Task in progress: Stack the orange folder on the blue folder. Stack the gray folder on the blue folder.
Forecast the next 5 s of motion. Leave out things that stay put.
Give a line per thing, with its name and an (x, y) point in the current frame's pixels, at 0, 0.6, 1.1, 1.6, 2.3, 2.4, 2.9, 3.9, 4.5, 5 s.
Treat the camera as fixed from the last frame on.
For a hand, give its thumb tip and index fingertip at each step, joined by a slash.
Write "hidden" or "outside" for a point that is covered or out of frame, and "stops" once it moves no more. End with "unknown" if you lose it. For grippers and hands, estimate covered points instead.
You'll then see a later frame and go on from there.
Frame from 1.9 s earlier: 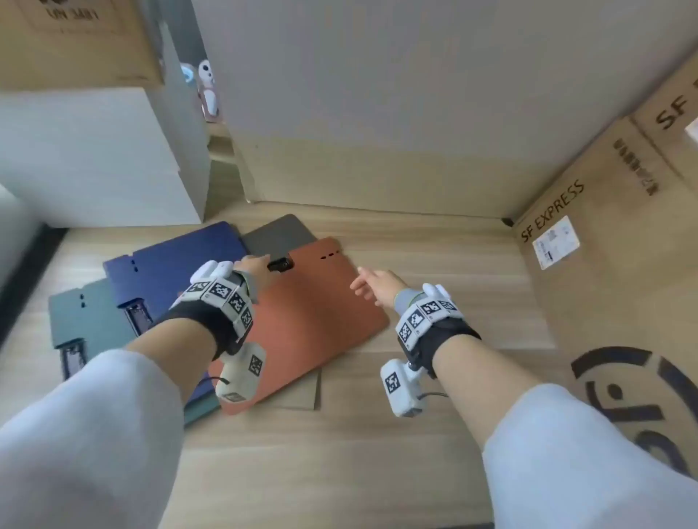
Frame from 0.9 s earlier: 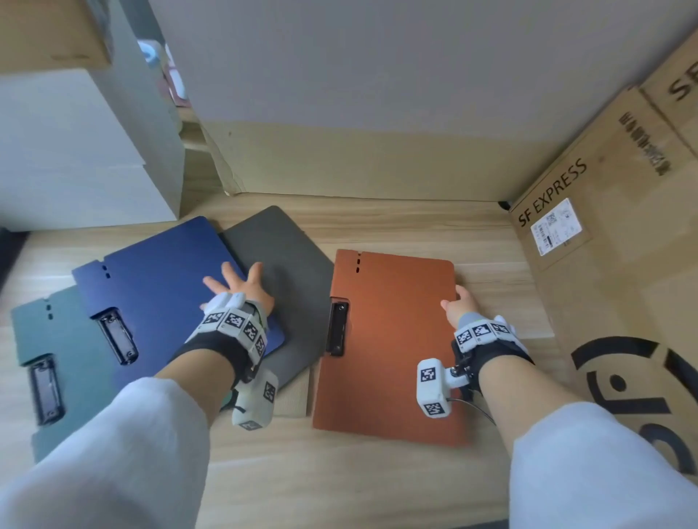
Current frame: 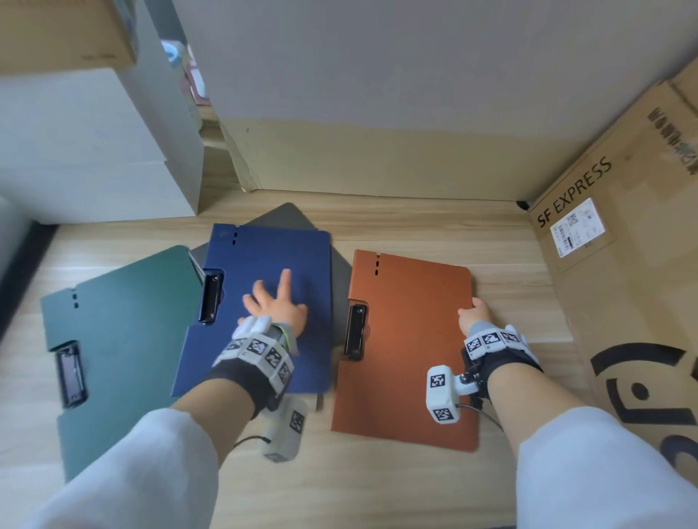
blue folder: (260, 309) (271, 302) (302, 295) (404, 341) (410, 346) (409, 346) (401, 344) (401, 344) (401, 344) hidden
gray folder: (286, 218) (286, 218) (286, 218) (286, 218) (286, 218) (286, 218) (282, 285) (288, 275) (388, 326) (392, 339)
left hand: (298, 307)/(283, 272) (241, 305)/(209, 307) (264, 285)/(248, 298) (367, 327)/(344, 331) (351, 332)/(345, 320) (353, 333)/(347, 318) (248, 306)/(231, 295) (232, 262)/(215, 262) (343, 308)/(324, 301) (346, 326)/(328, 310)
right hand: (466, 314)/(467, 303) (464, 318)/(472, 302) (461, 318)/(473, 306) (461, 316)/(462, 316) (466, 331)/(466, 329) (466, 329)/(468, 325) (464, 330)/(474, 324) (451, 329)/(459, 331) (443, 324)/(445, 316) (451, 340)/(449, 333)

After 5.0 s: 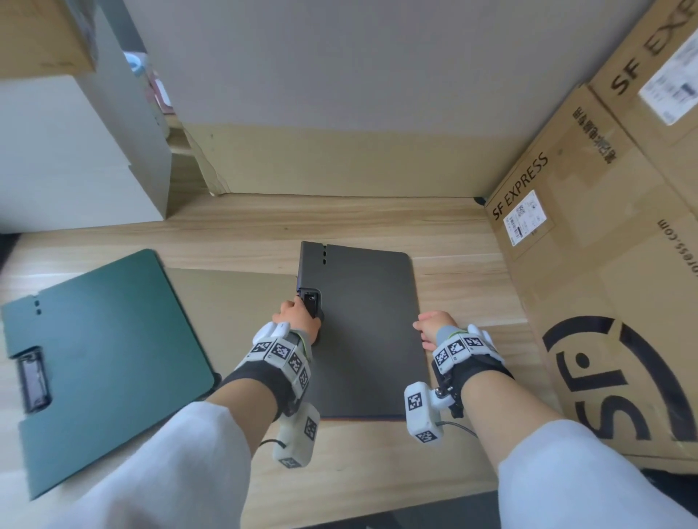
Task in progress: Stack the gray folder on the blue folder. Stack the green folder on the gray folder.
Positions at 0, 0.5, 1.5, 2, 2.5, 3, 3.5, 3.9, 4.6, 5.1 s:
gray folder: (360, 329) (363, 320) (367, 315) (367, 315) (367, 315) (367, 315) (367, 315) (367, 315) hidden hidden
green folder: (109, 358) (109, 358) (188, 315) (213, 312) (211, 309) (216, 308) (215, 287) (326, 293) (371, 316) (347, 319)
left hand: (314, 318)/(297, 305) (322, 313)/(308, 304) (268, 299)/(259, 293) (183, 320)/(177, 306) (157, 306)/(140, 303) (171, 316)/(159, 320) (165, 279)/(148, 284) (276, 278)/(260, 275) (321, 310)/(302, 294) (299, 309)/(286, 307)
right hand: (415, 327)/(415, 321) (414, 317)/(421, 319) (417, 316)/(428, 309) (417, 318)/(430, 307) (417, 319)/(430, 307) (418, 318)/(430, 306) (417, 315)/(429, 307) (414, 308)/(423, 308) (418, 309)/(426, 307) (393, 306)/(400, 304)

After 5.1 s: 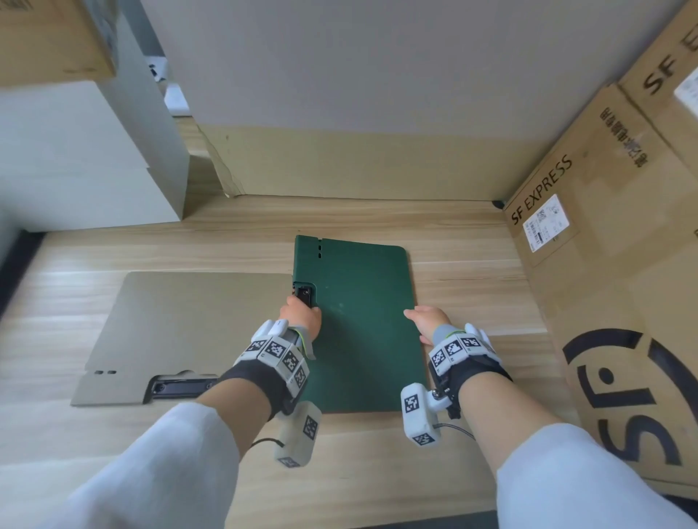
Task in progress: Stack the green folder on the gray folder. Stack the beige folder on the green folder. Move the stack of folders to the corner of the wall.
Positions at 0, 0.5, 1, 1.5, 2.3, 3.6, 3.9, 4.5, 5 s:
green folder: (357, 324) (337, 322) (337, 322) (337, 322) (337, 322) hidden hidden (301, 166) hidden
beige folder: (191, 335) (167, 328) (166, 319) (166, 315) (315, 320) (331, 318) (319, 273) (295, 235) (334, 249)
left hand: (309, 312)/(297, 310) (220, 321)/(199, 302) (131, 346)/(105, 349) (119, 335)/(91, 338) (268, 295)/(252, 286) (303, 298)/(284, 312) (297, 273)/(268, 270) (265, 266)/(238, 256) (303, 260)/(284, 259)
right hand: (405, 311)/(412, 310) (394, 314)/(399, 313) (392, 314)/(399, 312) (393, 318)/(404, 311) (382, 310)/(391, 324) (373, 306)/(396, 312) (374, 275)/(385, 265) (350, 259)/(380, 238) (379, 265)/(395, 260)

